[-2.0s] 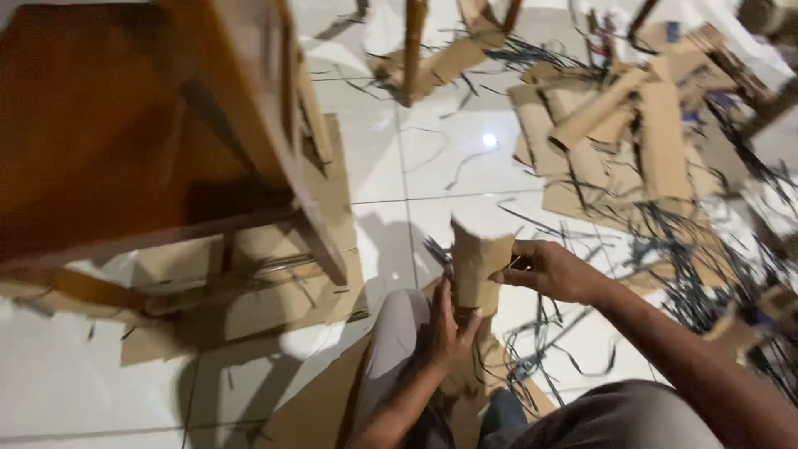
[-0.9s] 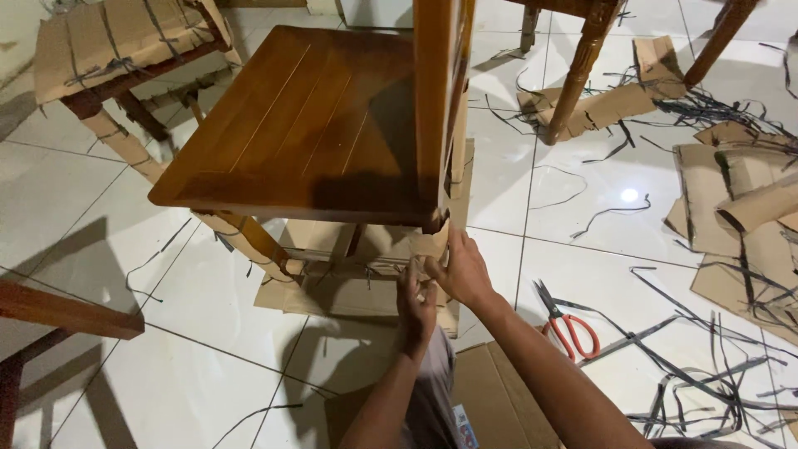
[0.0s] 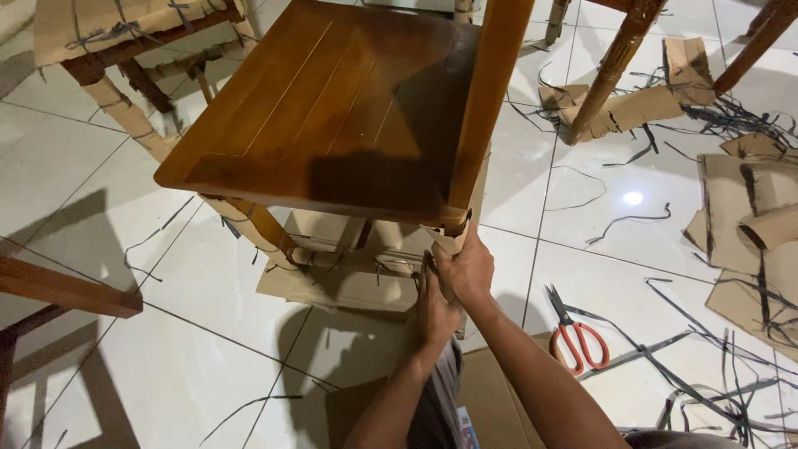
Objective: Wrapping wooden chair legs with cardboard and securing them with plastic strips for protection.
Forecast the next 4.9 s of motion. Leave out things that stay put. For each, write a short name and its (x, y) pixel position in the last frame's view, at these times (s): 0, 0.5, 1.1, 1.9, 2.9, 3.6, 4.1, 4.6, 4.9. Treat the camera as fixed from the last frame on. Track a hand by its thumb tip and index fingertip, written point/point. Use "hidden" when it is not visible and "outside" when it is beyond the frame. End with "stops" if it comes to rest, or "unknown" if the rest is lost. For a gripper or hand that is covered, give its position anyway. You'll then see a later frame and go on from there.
curled brown cardboard sleeve: (450, 239) (448, 243) (448, 245) (447, 274) (458, 285) (455, 280) (460, 286) (460, 285) (443, 283)
long black plastic strip: (620, 362) (620, 362) (620, 362) (620, 362) (620, 362) (620, 362) (598, 377) (559, 347) (582, 331)
left hand: (462, 288)/(433, 257) (452, 258)/(417, 223) (474, 237)/(476, 225) (466, 262)/(458, 253) (455, 269)/(456, 263) (456, 262)/(449, 252) (461, 267)/(457, 257) (460, 263)/(459, 263) (440, 262)/(434, 251)
right hand: (435, 244)/(453, 235) (443, 259)/(461, 231) (444, 256)/(459, 230) (438, 300)/(456, 277) (482, 339)/(485, 338) (640, 394)/(633, 396) (582, 383)/(590, 390) (547, 379)/(545, 374) (612, 352)/(609, 357)

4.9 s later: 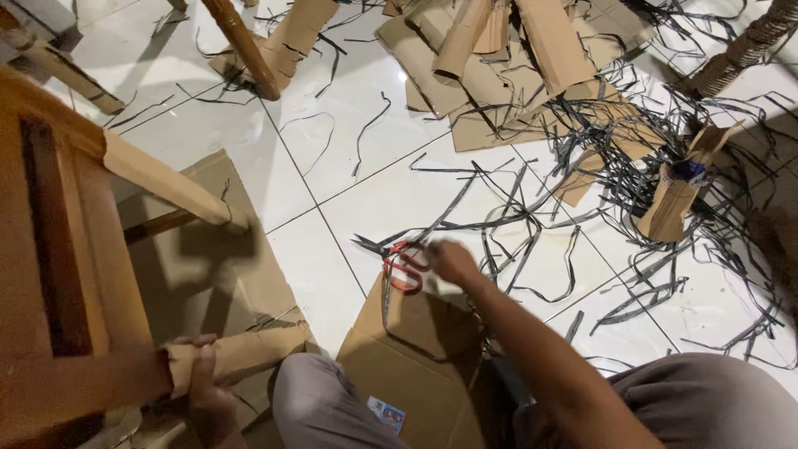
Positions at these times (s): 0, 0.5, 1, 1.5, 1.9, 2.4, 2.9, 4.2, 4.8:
curled brown cardboard sleeve: (239, 357) (240, 354) (242, 351) (250, 365) (252, 350) (245, 359) (259, 349) stops
wavy thin black plastic strip: (364, 130) (364, 130) (364, 130) (359, 133) (329, 197) (280, 297) (310, 367) (341, 323) (337, 340)
long black plastic strip: (405, 251) (392, 291) stops
short hooked black plastic strip: (453, 171) (450, 168) (408, 203) (412, 212) stops
right hand: (426, 255)/(429, 257) (441, 185)/(442, 175) (387, 207)/(386, 195) (351, 187)/(358, 173) (321, 239)/(320, 226) (280, 365)/(273, 343) (306, 405)/(305, 412) (337, 329)/(338, 340) (337, 349)/(344, 360)

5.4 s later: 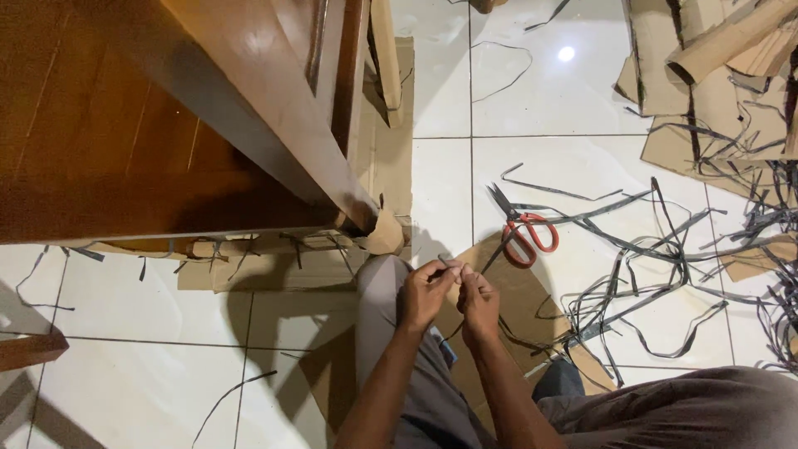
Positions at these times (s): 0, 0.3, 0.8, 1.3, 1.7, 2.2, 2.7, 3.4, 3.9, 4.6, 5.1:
curled brown cardboard sleeve: (383, 233) (383, 233) (383, 233) (383, 233) (383, 233) (383, 233) (374, 214) (371, 217) (375, 214) (374, 219) (369, 232)
wavy thin black plastic strip: (455, 271) (454, 269) (454, 264) (475, 270) (477, 270) (429, 242) (393, 229) (420, 200) (362, 207) (361, 224) (345, 234)
left hand: (458, 269)/(459, 264) (454, 266)/(451, 264) (460, 276)/(452, 275) (469, 283)/(467, 277) (469, 281)/(468, 276) (387, 253)/(329, 242) (388, 210)/(335, 191) (371, 212)/(364, 208) (390, 209)/(359, 189) (374, 217)/(331, 187) (329, 235)/(321, 217)
right hand: (466, 268)/(460, 287) (467, 267)/(459, 288) (454, 261)/(454, 262) (482, 252)/(480, 257) (492, 246)/(492, 253) (426, 244)/(433, 221) (382, 223)/(372, 230) (423, 203)/(416, 184) (362, 204)/(341, 205) (356, 248)/(341, 216) (360, 245)/(343, 212)

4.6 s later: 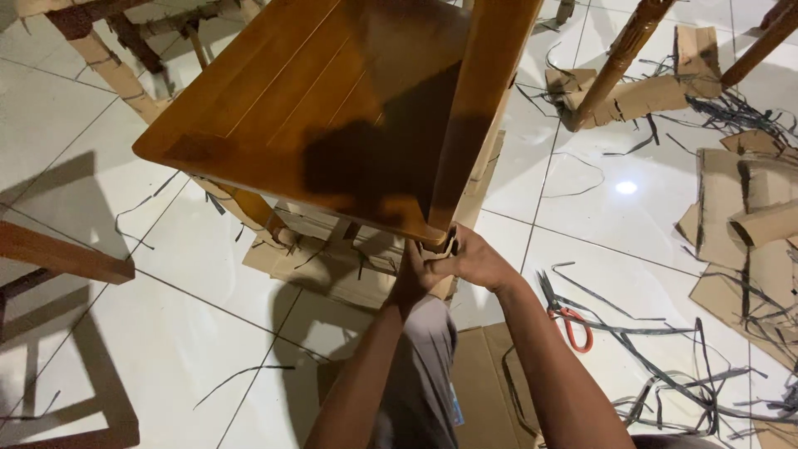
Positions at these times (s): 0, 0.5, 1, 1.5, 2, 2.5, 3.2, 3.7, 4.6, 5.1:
wavy thin black plastic strip: (435, 256) (420, 258) (421, 260) (420, 265) (423, 271) (429, 273) (452, 273) (451, 282) (444, 276) (443, 277)
left hand: (445, 254)/(419, 219) (406, 255)/(404, 239) (414, 256)/(410, 253) (410, 264)/(413, 269) (405, 278)/(413, 280) (432, 278)/(442, 288) (448, 289)/(449, 297) (451, 290)/(450, 302) (456, 295)/(450, 302) (440, 287)/(431, 281)
right hand: (428, 272)/(423, 243) (432, 270)/(426, 240) (429, 271)/(425, 240) (420, 266)/(443, 232) (432, 268)/(455, 242) (435, 271)/(452, 249) (464, 267)/(457, 258) (449, 293)/(445, 299) (442, 280)/(446, 278) (453, 282)/(450, 288)

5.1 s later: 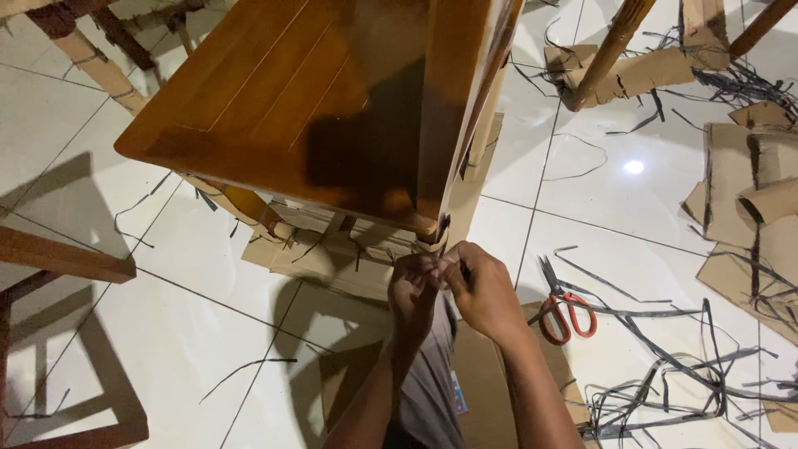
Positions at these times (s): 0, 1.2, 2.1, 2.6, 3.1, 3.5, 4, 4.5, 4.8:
wavy thin black plastic strip: (439, 262) (434, 257) (439, 259) (436, 259) (441, 245) (448, 242) (442, 243) (446, 247) (449, 245)
left hand: (437, 272)/(427, 267) (422, 261)/(428, 268) (435, 273)/(429, 261) (432, 267)/(430, 273) (419, 262)/(423, 267) (436, 270)/(433, 276) (433, 262)/(432, 253) stops
right hand: (448, 267)/(446, 272) (439, 265)/(438, 266) (445, 266)/(438, 267) (449, 265)/(440, 258) (465, 228)/(468, 218) (468, 232)/(455, 226) (455, 214)/(451, 214) (465, 217)/(459, 216) (465, 240)/(465, 234)

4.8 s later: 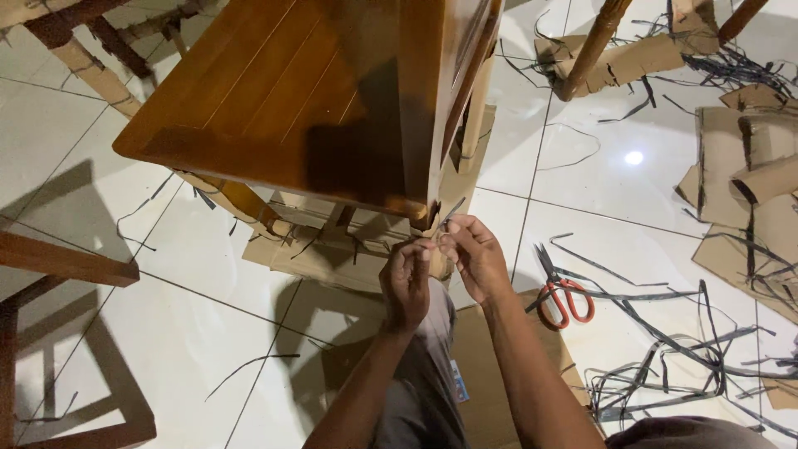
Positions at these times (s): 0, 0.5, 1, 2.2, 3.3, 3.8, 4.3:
wavy thin black plastic strip: (438, 232) (435, 235) (435, 241) (432, 243) stops
right hand: (454, 227)/(454, 222) (443, 229)/(446, 221) (440, 245)/(436, 246) (443, 247)/(435, 249) (436, 250)/(432, 245) stops

